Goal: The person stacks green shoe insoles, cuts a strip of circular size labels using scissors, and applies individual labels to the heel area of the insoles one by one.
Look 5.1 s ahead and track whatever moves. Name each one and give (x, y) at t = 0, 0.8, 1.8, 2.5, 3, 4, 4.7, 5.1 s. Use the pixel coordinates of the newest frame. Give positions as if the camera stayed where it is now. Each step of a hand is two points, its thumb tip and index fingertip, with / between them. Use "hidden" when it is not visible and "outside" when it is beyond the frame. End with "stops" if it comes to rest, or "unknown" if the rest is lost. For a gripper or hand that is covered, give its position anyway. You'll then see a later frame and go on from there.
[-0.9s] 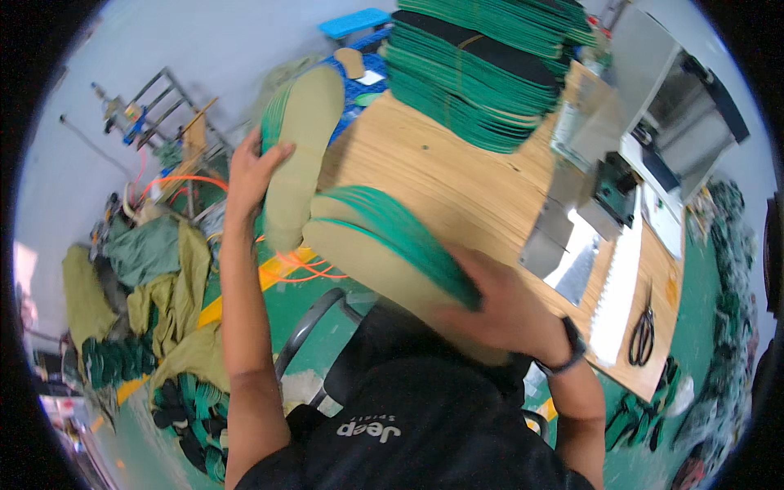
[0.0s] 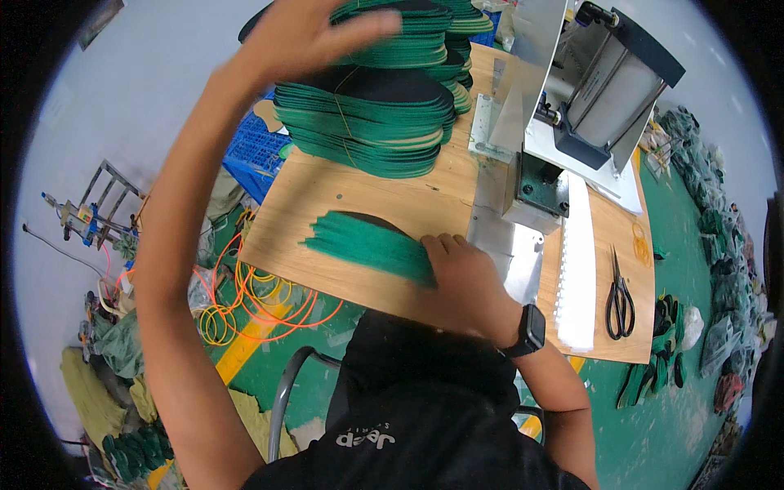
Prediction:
stack of green insoles with black top: (380, 249) (403, 285) (422, 269) (437, 281) (442, 274) (452, 270) (455, 226) (455, 220)
stack of green insoles with tan face: (325, 24) (292, 37) stops
left hand: (386, 59)/outside (356, 299)/(385, 224) (378, 282)/(372, 225) (367, 284)/(364, 231) (374, 242)/(374, 212) (376, 273)/(387, 196) (377, 229)/(384, 168) (379, 219)/(377, 169)
right hand: (422, 286)/(436, 252) (437, 316)/(431, 262) (477, 315)/(481, 254) (489, 315)/(507, 262) (520, 285)/(525, 265) (510, 316)/(538, 265) (510, 258)/(532, 230) (508, 254)/(532, 233)

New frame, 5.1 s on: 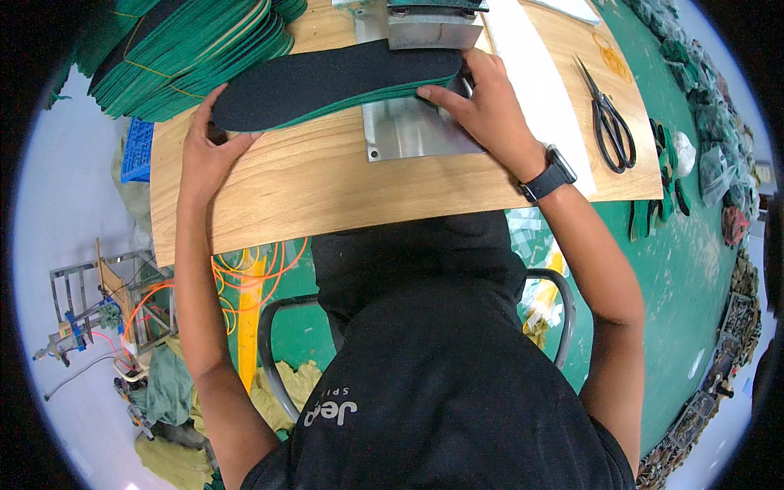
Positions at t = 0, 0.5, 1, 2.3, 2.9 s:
white strip of size labels: (539, 83) (539, 83) (539, 83) (517, 105) (545, 81)
left hand: (254, 136)/(226, 87) (253, 131)/(228, 88) (234, 121)/(219, 93) (356, 149)/(378, 157) (482, 141)/(508, 151)
right hand: (428, 96)/(451, 59) (427, 83)/(447, 51) (427, 87)/(450, 64) (501, 23)/(511, 20) (555, 138)/(556, 139)

